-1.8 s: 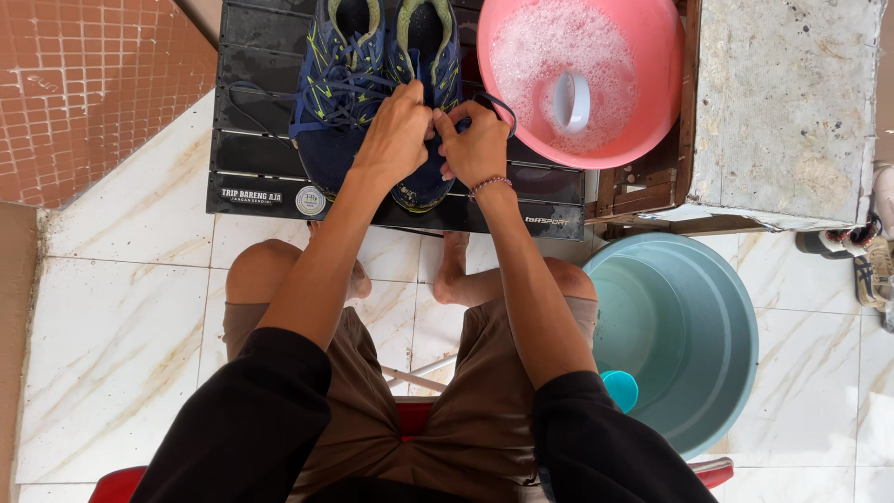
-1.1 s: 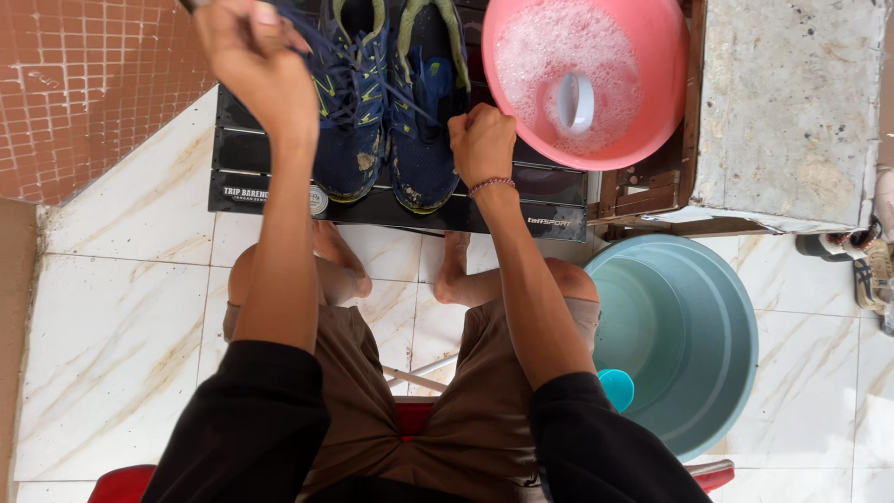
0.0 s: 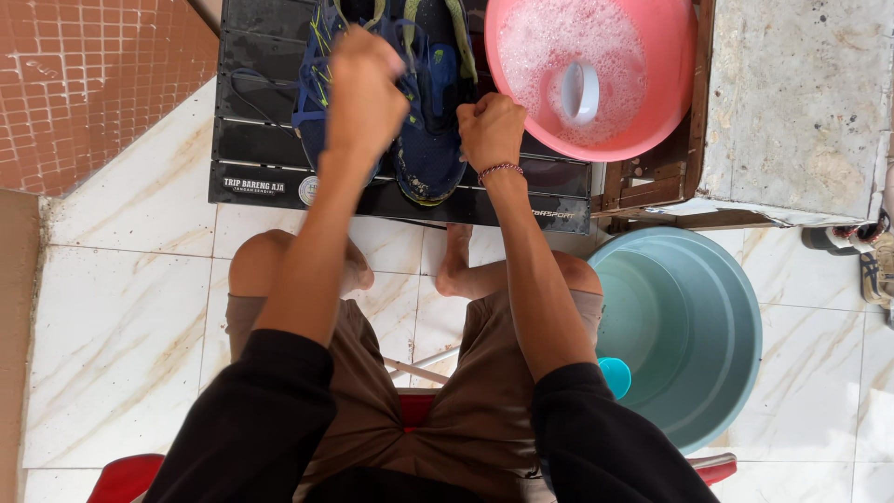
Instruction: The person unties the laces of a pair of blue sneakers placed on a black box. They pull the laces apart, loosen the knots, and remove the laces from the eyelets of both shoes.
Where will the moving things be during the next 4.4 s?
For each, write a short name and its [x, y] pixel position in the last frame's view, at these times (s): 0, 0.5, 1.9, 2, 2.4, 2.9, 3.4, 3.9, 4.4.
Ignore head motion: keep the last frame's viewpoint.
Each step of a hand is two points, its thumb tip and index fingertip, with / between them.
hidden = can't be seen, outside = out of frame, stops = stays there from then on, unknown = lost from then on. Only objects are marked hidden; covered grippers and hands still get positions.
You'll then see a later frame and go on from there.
navy sneaker with green lining: [324, 95] [324, 95] [324, 95] [324, 95] [324, 95] [324, 95] [324, 95] [359, 86] [349, 103]
dark blue shoelace: [391, 42] [435, 82] [406, 55] [410, 70] [407, 78] hidden hidden hidden hidden
left hand: [371, 90]/[391, 73] [432, 58]/[436, 55] [383, 41]/[382, 34] [396, 71]/[413, 60] [417, 80]/[425, 63] outside [325, 6]/outside [359, 48]/[364, 63] [352, 55]/[367, 35]
right hand: [472, 108]/[476, 130] [394, 128]/[416, 111] [422, 94]/[419, 99] [430, 93]/[427, 75] [429, 93]/[417, 79] [434, 85]/[420, 82] [424, 95]/[416, 93] [396, 94]/[398, 83] [376, 94]/[388, 82]

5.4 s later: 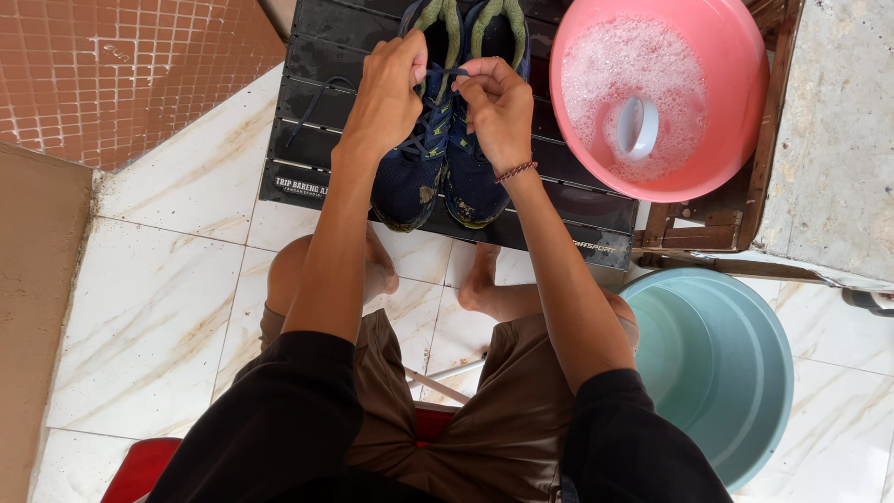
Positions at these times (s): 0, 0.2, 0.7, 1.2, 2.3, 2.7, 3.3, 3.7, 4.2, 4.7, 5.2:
dark blue shoelace: [436, 84] [436, 83] [423, 101] [426, 129] [463, 113] [431, 117] [415, 104] [418, 133] [414, 116] [420, 117] [425, 117]
left hand: [398, 85]/[412, 79] [401, 87]/[432, 46] [423, 50]/[440, 55] [444, 66]/[466, 45] [424, 92]/[425, 83] [415, 72]/[427, 77] [385, 26]/[381, 59] [415, 65]/[414, 84] [391, 54]/[410, 22] unknown
right hand: [465, 82]/[460, 77] [459, 87]/[449, 81] [448, 79]/[449, 89] [441, 72]/[444, 90] [456, 104]/[493, 129] [447, 93]/[443, 53] [464, 92]/[451, 79] [465, 92]/[449, 76] [466, 93]/[451, 79] [459, 94]/[449, 78] [458, 92]/[449, 92]

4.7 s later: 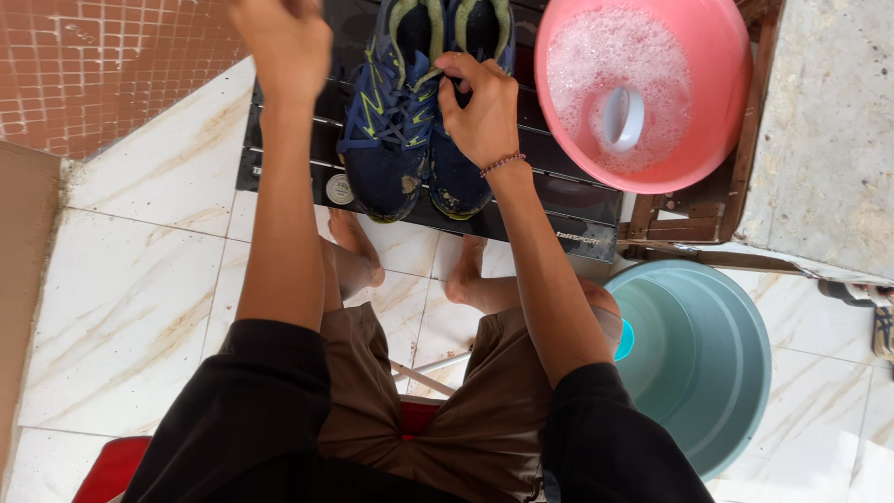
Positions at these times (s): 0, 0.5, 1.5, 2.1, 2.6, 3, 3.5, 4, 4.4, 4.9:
dark blue shoelace: [404, 104] [411, 104] [411, 117] [438, 108] [446, 74] [490, 83] [464, 103] [401, 127] [402, 119] [390, 117]
right hand: [446, 84]/[435, 67] [444, 81]/[435, 81] [424, 95]/[422, 75] [435, 100]/[431, 93] [460, 91]/[457, 59] [462, 55]/[460, 55] [481, 104]/[463, 90] [422, 87]/[415, 57] [441, 79]/[441, 84] [451, 87]/[448, 75]

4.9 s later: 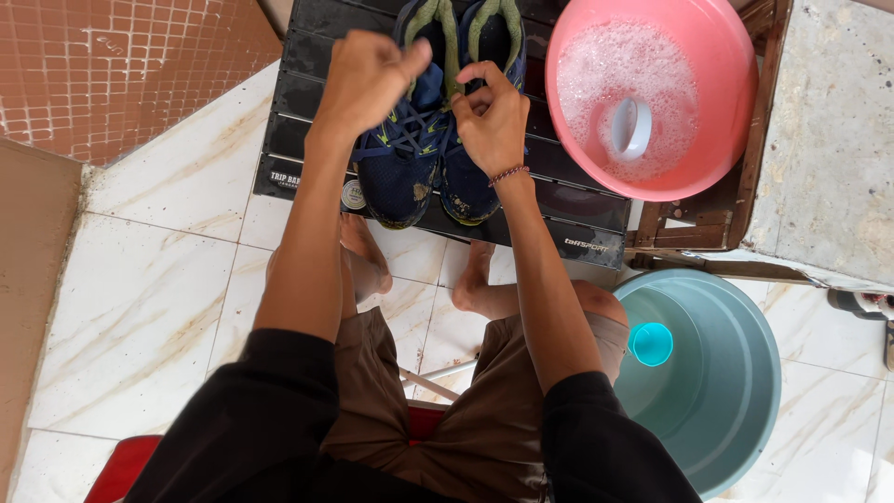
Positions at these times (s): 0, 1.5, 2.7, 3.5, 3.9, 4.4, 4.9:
navy sneaker with green lining: [404, 119] [407, 111] [409, 114] [410, 100] stops
left hand: [422, 45]/[390, 90] outside [428, 76]/[392, 86] [376, 57]/[358, 65] [382, 50]/[366, 61] [384, 50]/[372, 61] [388, 46]/[377, 59]
right hand: [459, 97]/[457, 86] [463, 100]/[465, 89] [418, 118]/[430, 111] [415, 101]/[444, 133] [414, 106]/[421, 114] [415, 112]/[447, 145] [416, 109]/[418, 106]

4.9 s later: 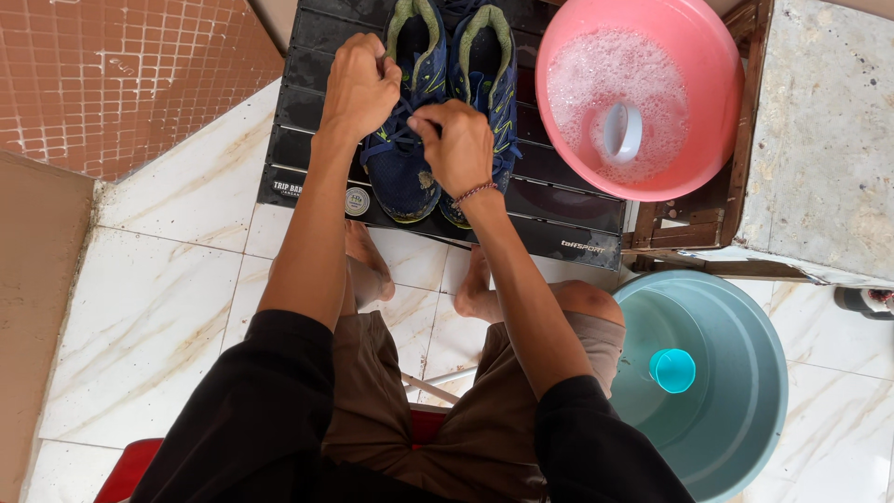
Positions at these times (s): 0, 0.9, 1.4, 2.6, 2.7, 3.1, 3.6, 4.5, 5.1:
dark blue shoelace: [401, 129] [404, 119] [436, 86] [433, 102] [439, 100] [428, 119] [407, 120] stops
left hand: [386, 61]/[375, 73] [384, 53]/[379, 62] [377, 49]/[366, 63] [382, 51]/[372, 63] [380, 51]/[371, 64] [379, 60]/[378, 53] [391, 72]/[405, 74] [404, 88]/[402, 100] [418, 78]/[405, 103]
right hand: [413, 119]/[415, 116] [420, 102]/[417, 103] [534, 86]/[523, 85] [519, 128]/[529, 158] [561, 128]/[562, 159] [446, 176]/[458, 196] [419, 115]/[432, 102] [412, 114]/[426, 106] [448, 107]/[452, 120]

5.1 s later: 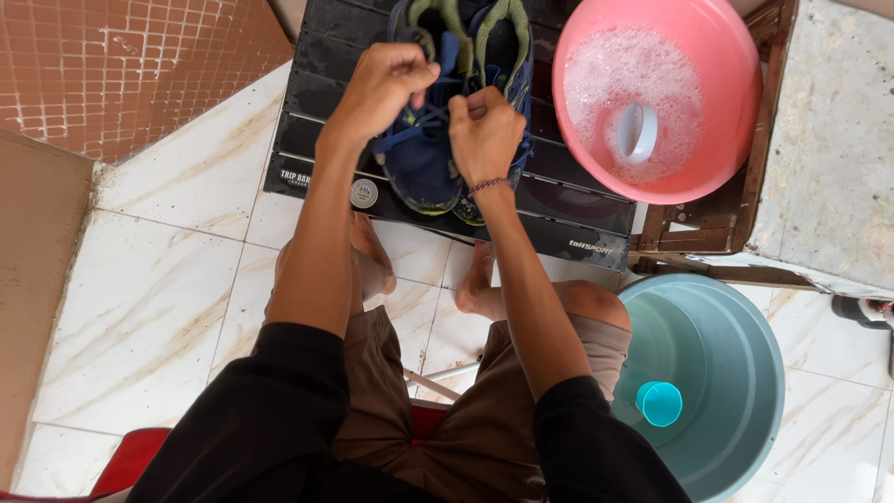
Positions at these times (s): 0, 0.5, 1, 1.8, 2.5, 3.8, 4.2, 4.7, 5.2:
navy sneaker with green lining: [423, 109] [413, 107] [402, 106] [407, 103] stops
dark blue shoelace: [419, 112] [411, 91] [380, 72] [379, 79] [414, 118] [400, 112] [402, 119] [388, 128] [416, 124]
left hand: [431, 69]/[416, 95] [410, 30]/[395, 76] [314, 18]/[303, 8] [288, 3]/[306, 11] [408, 108]/[391, 114] [389, 77]/[375, 94] [386, 71]/[377, 86] [396, 76]/[376, 92] [404, 80]/[380, 89]
right hand: [459, 101]/[463, 115] [456, 105]/[454, 118] [441, 104]/[443, 116] [451, 107]/[451, 119] [436, 109]/[427, 105] [412, 104]/[406, 96] [416, 104]/[414, 109] [395, 122]/[407, 129] [447, 95]/[462, 97]

